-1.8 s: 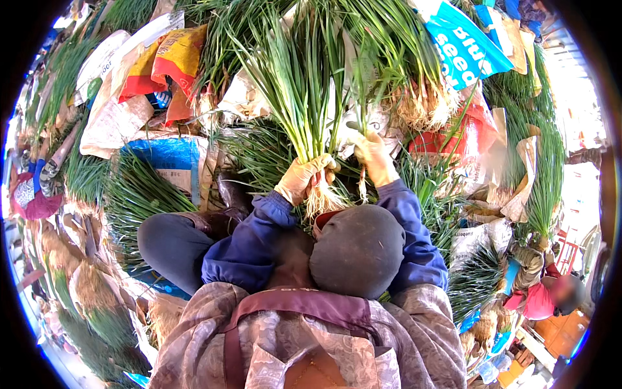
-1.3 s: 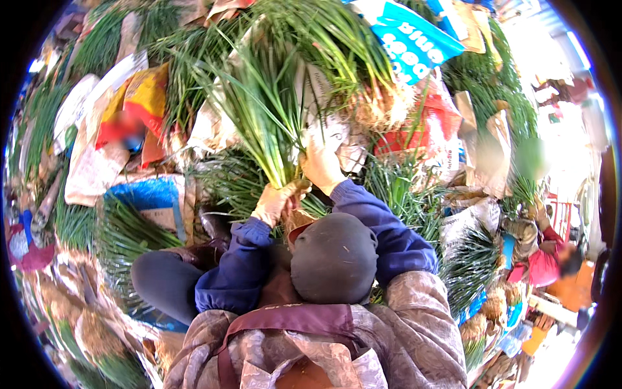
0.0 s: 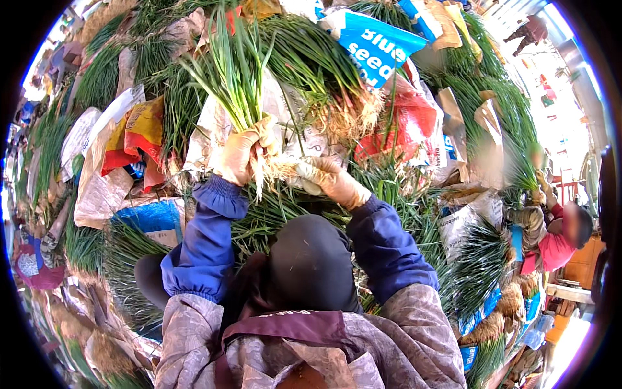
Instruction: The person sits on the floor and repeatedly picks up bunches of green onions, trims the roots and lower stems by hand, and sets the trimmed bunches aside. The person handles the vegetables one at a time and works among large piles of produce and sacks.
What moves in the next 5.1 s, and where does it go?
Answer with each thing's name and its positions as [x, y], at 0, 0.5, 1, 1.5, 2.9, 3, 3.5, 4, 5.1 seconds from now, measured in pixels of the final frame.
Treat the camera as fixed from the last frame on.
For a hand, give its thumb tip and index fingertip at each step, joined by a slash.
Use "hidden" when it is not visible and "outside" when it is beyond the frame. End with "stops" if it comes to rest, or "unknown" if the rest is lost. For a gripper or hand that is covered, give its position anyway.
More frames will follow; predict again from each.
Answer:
large bunch of green onions: [241, 102] [228, 129] [247, 123] [248, 145] [229, 146] [227, 149] [219, 143] [218, 151] [213, 144]
small handful of green onions: hidden hidden hidden hidden hidden hidden [315, 76] [318, 104] [454, 267]
single green onion: hidden [335, 68] [313, 74] [261, 129] hidden hidden hidden hidden hidden
single green onion: hidden hidden hidden hidden [312, 84] [298, 92] hidden hidden hidden
left hand: [269, 120]/[275, 123] [255, 148]/[260, 148] [278, 144]/[281, 146] [276, 174]/[278, 172] [250, 179]/[257, 173] [249, 184]/[254, 174] [236, 175]/[242, 167] [237, 181]/[241, 175] [235, 175]/[240, 172]
right hand: [301, 168]/[292, 168] [348, 106]/[350, 103] [325, 110]/[335, 110] [275, 162]/[280, 161] [313, 111]/[321, 102] [307, 118]/[307, 112] [334, 88]/[344, 82] [330, 119]/[329, 106] [440, 294]/[440, 289]

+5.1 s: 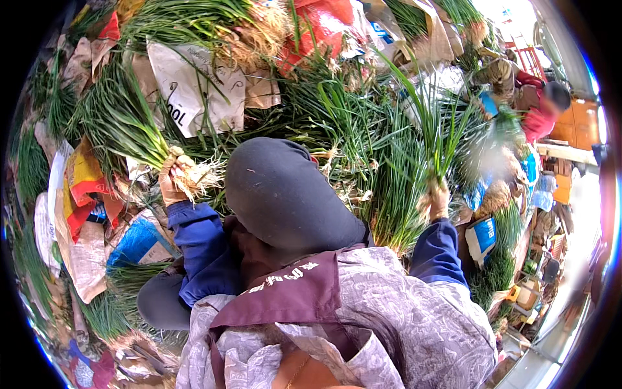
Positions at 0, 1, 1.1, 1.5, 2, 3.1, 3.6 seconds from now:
large bunch of green onions: [136, 141] [156, 112] [159, 113] [164, 116] [178, 127] [154, 108] [163, 117]
single green onion: hidden [236, 16] [208, 32] [182, 90] [193, 99] hidden hidden
single green onion: hidden hidden hidden hidden hidden [214, 19] [181, 88]
left hand: [170, 156]/[173, 150] [185, 127]/[192, 121] [194, 120]/[201, 115] [193, 124]/[202, 129] [214, 146]/[216, 149] [194, 107]/[202, 105] [195, 131]/[204, 129]
right hand: [432, 178]/[429, 173] [262, 43]/[268, 37] [237, 71]/[242, 65] [214, 90]/[212, 92] [206, 118]/[212, 107] [234, 46]/[239, 42] [200, 123]/[207, 118]

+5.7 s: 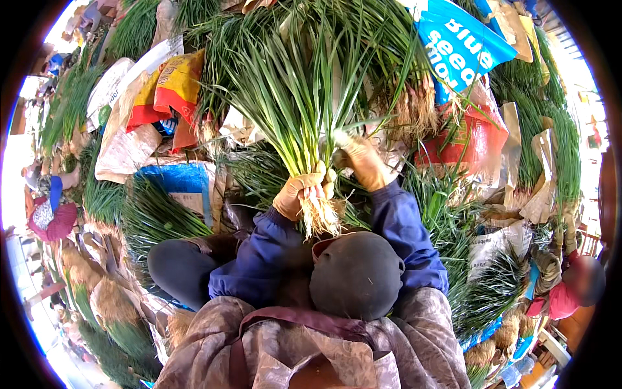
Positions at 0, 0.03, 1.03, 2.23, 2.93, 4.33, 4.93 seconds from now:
large bunch of green onions: [298, 136] [299, 135] [310, 144] [296, 96] [288, 128] [278, 121] [282, 122]
single green onion: hidden hidden hidden [391, 64] [332, 104] hidden hidden
left hand: [319, 179]/[325, 170] [318, 178]/[326, 168] [334, 194]/[336, 187] [317, 137]/[324, 136] [313, 169]/[320, 168] [300, 165]/[310, 153] [304, 159]/[308, 155]
right hand: [346, 132]/[339, 136] [336, 137]/[331, 141] [339, 159]/[351, 161] [390, 100]/[409, 93] [337, 181]/[338, 179] [351, 154]/[358, 159] [444, 162]/[436, 161]

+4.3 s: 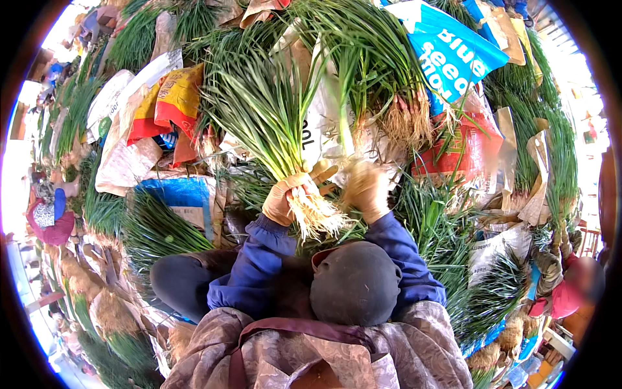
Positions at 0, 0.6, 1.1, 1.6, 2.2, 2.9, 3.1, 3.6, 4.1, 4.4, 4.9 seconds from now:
large bunch of green onions: [275, 138] [279, 138] [286, 149] [272, 135] [295, 150] [295, 154] [289, 150] [290, 148] [276, 148] [277, 149] [285, 148]
single green onion: hidden hidden [357, 97] [367, 111] [336, 128] [330, 133] [328, 131] hidden hidden hidden hidden
left hand: [297, 180]/[307, 169] [301, 174]/[306, 170] [302, 199]/[315, 187] [287, 174]/[299, 164] [306, 196]/[313, 186] [319, 192]/[327, 185] [314, 189]/[321, 181] [302, 186]/[316, 178] [287, 189]/[299, 179] [294, 184]/[304, 174] [302, 185]/[309, 185]
right hand: [347, 168]/[354, 172] [438, 171]/[430, 170] [371, 135]/[375, 129] [377, 153]/[374, 148] [337, 147]/[326, 130] [331, 189]/[333, 181] [365, 184]/[361, 177] [361, 173]/[364, 168] [335, 190]/[333, 183] [404, 174]/[399, 174] [318, 196]/[323, 193]

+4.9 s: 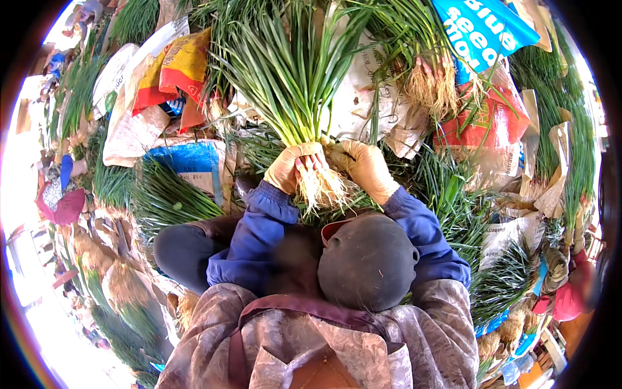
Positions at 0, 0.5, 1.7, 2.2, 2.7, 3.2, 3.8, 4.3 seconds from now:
large bunch of green onions: [296, 107] [287, 102] [319, 86] outside [301, 101] [288, 114] [282, 119] [289, 123]
single green onion: hidden hidden hidden [414, 17] [349, 78] [335, 99] [329, 107] [333, 107]
left hand: [314, 147]/[322, 148] [300, 137]/[321, 133] [365, 119]/[371, 115] [249, 33]/[262, 17] [325, 141]/[329, 148] [306, 154]/[320, 145] [294, 156]/[310, 150] [302, 167]/[315, 161]
right hand: [331, 159]/[337, 156] [349, 134]/[335, 141] [386, 146]/[404, 118] [436, 53]/[444, 52] [360, 134]/[351, 143] [354, 147]/[356, 135] [359, 120]/[355, 115] [323, 146]/[317, 145]

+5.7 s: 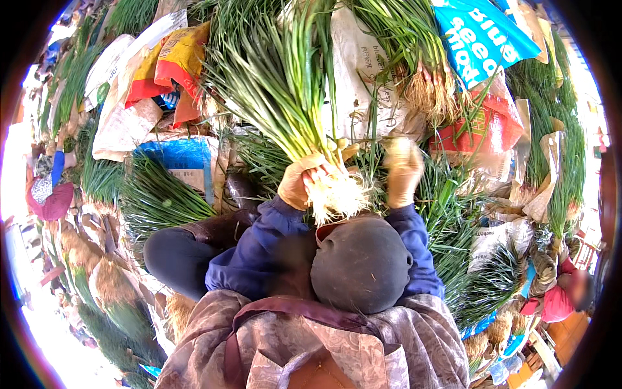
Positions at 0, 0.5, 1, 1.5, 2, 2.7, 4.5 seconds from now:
large bunch of green onions: [294, 119] [293, 114] [318, 86] [313, 97] [302, 112] [258, 116] [306, 105]
single green onion: hidden hidden [390, 64] [351, 85] [342, 94] hidden hidden
left hand: [313, 160]/[325, 152] [307, 172]/[322, 149] [333, 128]/[342, 131] [327, 141]/[326, 153] [305, 161]/[325, 157] [232, 205]/[274, 181] [313, 148]/[324, 150]
right hand: [398, 143]/[392, 145] [452, 86]/[453, 90] [394, 119]/[400, 108] [338, 149]/[345, 146] [329, 148]/[337, 151] [392, 97]/[385, 100] [362, 131]/[358, 123]

